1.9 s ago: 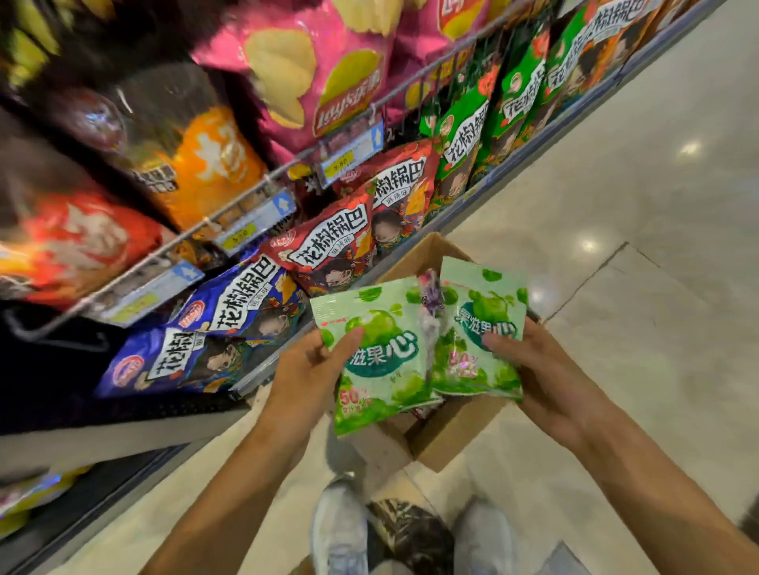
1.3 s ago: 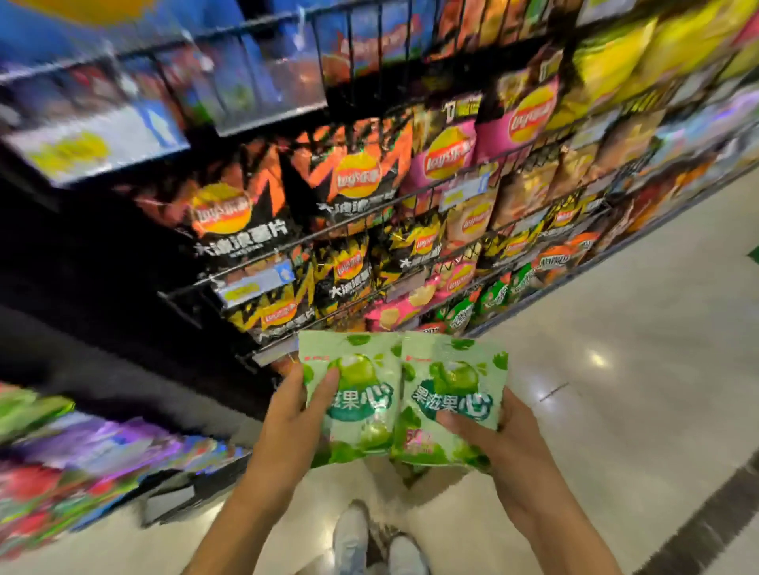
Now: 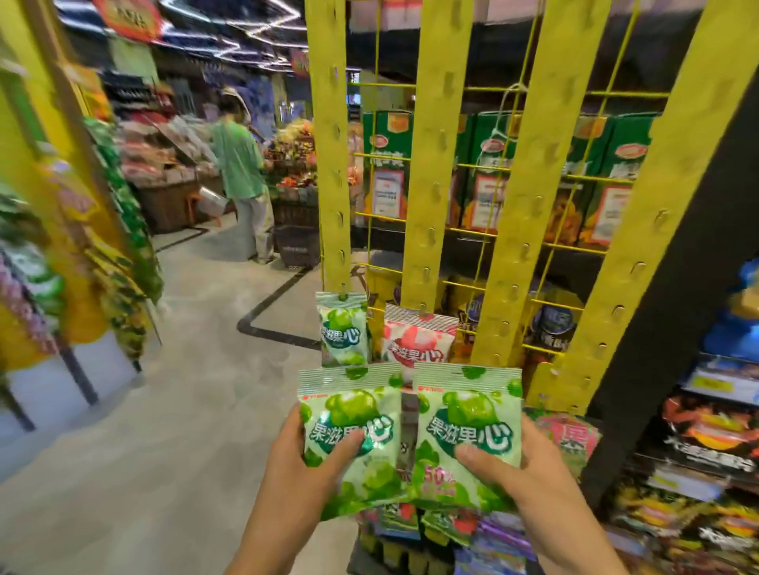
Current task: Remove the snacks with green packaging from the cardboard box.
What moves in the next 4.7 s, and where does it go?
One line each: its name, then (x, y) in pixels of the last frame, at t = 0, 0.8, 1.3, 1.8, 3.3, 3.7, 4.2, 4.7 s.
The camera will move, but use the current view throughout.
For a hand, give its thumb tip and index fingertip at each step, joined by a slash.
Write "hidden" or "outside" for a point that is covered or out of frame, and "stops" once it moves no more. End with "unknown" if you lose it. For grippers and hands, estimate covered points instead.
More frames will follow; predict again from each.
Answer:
green apple gummy bag: (352, 436) (327, 304) (323, 282) (322, 285) (327, 316) stops
green apple gummy bag: (466, 436) (400, 319) (362, 298) (353, 296) (339, 273) (324, 246) (317, 240) (324, 247)
left hand: (361, 434)/(345, 404) (329, 299)/(324, 286) (325, 277)/(328, 265) (327, 278)/(332, 266) (297, 208)/(294, 185) (321, 149)/(309, 117) (324, 146)/(308, 111) (324, 151)/(311, 117)
right hand: (452, 455)/(461, 408) (384, 334)/(403, 303) (330, 323)/(374, 293) (317, 312)/(369, 288) (321, 287)/(347, 256) (308, 256)/(343, 207) (306, 254)/(350, 181) (313, 253)/(341, 199)

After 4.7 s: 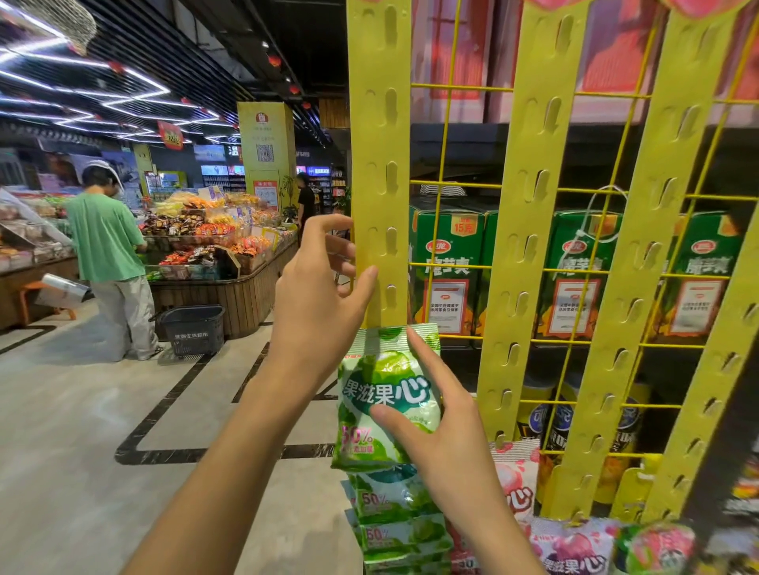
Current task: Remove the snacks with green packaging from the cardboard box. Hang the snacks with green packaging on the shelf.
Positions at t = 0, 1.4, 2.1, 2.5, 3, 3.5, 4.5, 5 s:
green apple gummy bag: (388, 396) (422, 414) hidden hidden hidden hidden hidden hidden
left hand: (374, 264)/(354, 223) (448, 407)/(441, 362) outside outside outside outside outside outside
right hand: (374, 409)/(407, 327) (459, 477)/(491, 384) outside outside outside outside outside outside

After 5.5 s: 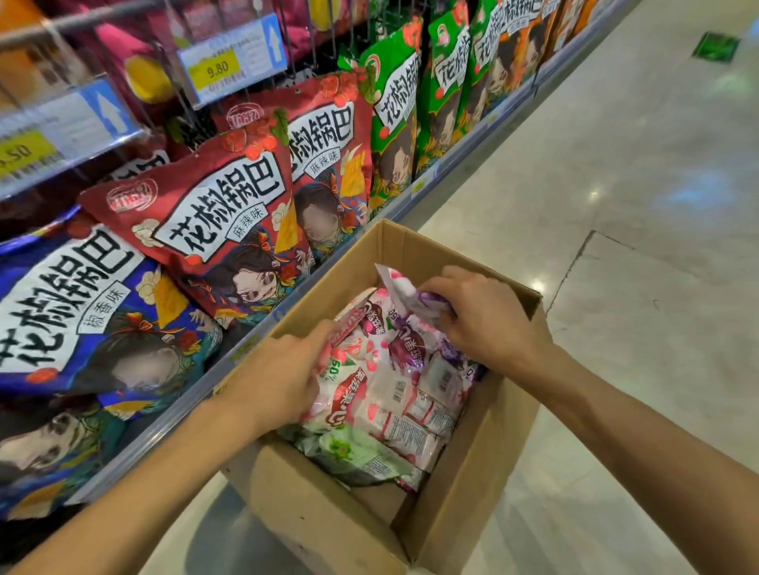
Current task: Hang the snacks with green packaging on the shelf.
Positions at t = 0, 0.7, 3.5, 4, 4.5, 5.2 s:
purple grape gummy bag: (415, 302) (408, 363) hidden hidden hidden hidden
left hand: (315, 375)/(338, 334) (343, 375)/(356, 344) unknown
right hand: (420, 313)/(415, 295) (413, 368)/(423, 336) unknown

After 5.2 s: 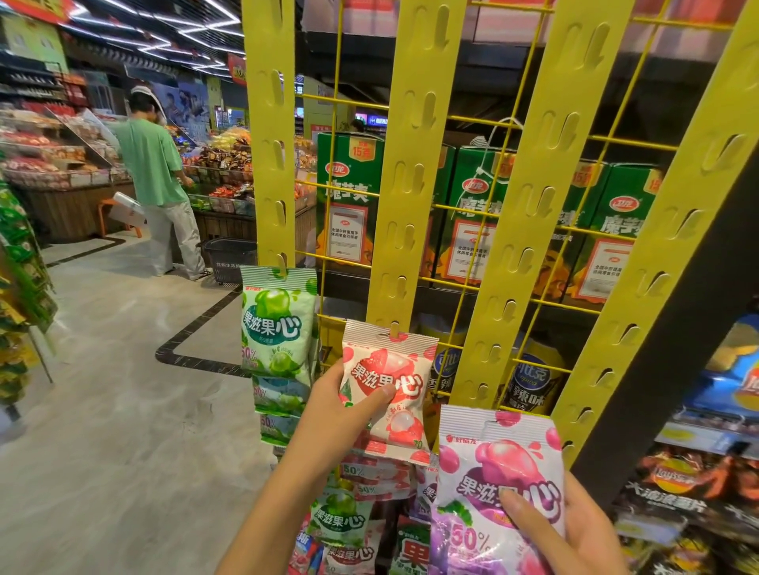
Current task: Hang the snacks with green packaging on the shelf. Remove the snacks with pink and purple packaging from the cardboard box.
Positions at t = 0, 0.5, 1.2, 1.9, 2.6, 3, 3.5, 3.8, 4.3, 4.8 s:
pink lychee gummy bag: (388, 389) (383, 386) (371, 380) (371, 380) (371, 380) (371, 380) (371, 380) (371, 380) (371, 380) hidden
purple grape gummy bag: (498, 491) (522, 506) (529, 525) (487, 493) (485, 503) (481, 508) (461, 491) (453, 473) (470, 477) hidden
left hand: (393, 384)/(383, 361) (389, 392)/(371, 361) (477, 377)/(465, 319) (490, 382)/(485, 376) (486, 389)/(482, 379) (486, 387)/(484, 376) (481, 380)/(477, 370) (478, 381)/(475, 340) (626, 572)/(629, 506) outside
right hand: (498, 532)/(494, 446) (529, 549)/(515, 453) (523, 520)/(533, 482) (480, 481)/(532, 423) (478, 489)/(510, 438) (477, 496)/(507, 445) (454, 491)/(491, 437) (453, 504)/(480, 445) outside/(643, 516) outside

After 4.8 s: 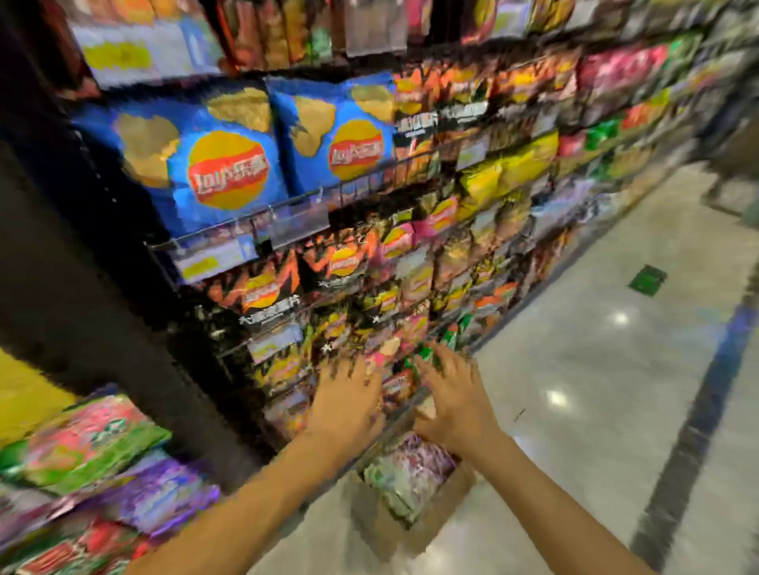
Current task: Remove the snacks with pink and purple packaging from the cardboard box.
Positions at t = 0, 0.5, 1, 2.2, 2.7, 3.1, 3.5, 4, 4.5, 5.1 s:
green apple gummy bag: hidden hidden (398, 480) (399, 476) (392, 482) (391, 472) (392, 472) (393, 468) (394, 464) (389, 436)
pink lychee gummy bag: hidden hidden hidden (422, 483) (414, 481) (417, 481) (420, 482) (423, 477) (424, 468) (423, 463)
left hand: (385, 406)/(378, 360) (418, 434)/(406, 411) (389, 479)/(392, 459) (393, 476)/(396, 459) (395, 480)/(392, 462) (393, 471)/(387, 460) (393, 470)/(386, 461) (394, 466)/(385, 457) (395, 462)/(385, 455) (391, 435)/(373, 438)
right hand: (407, 414)/(415, 348) (447, 458)/(460, 420) (415, 484)/(416, 462) (429, 483)/(426, 463) (420, 468)/(419, 467) (416, 478)/(420, 472) (425, 493)/(422, 469) (428, 481)/(423, 460) (424, 460)/(427, 455) (425, 440)/(421, 441)

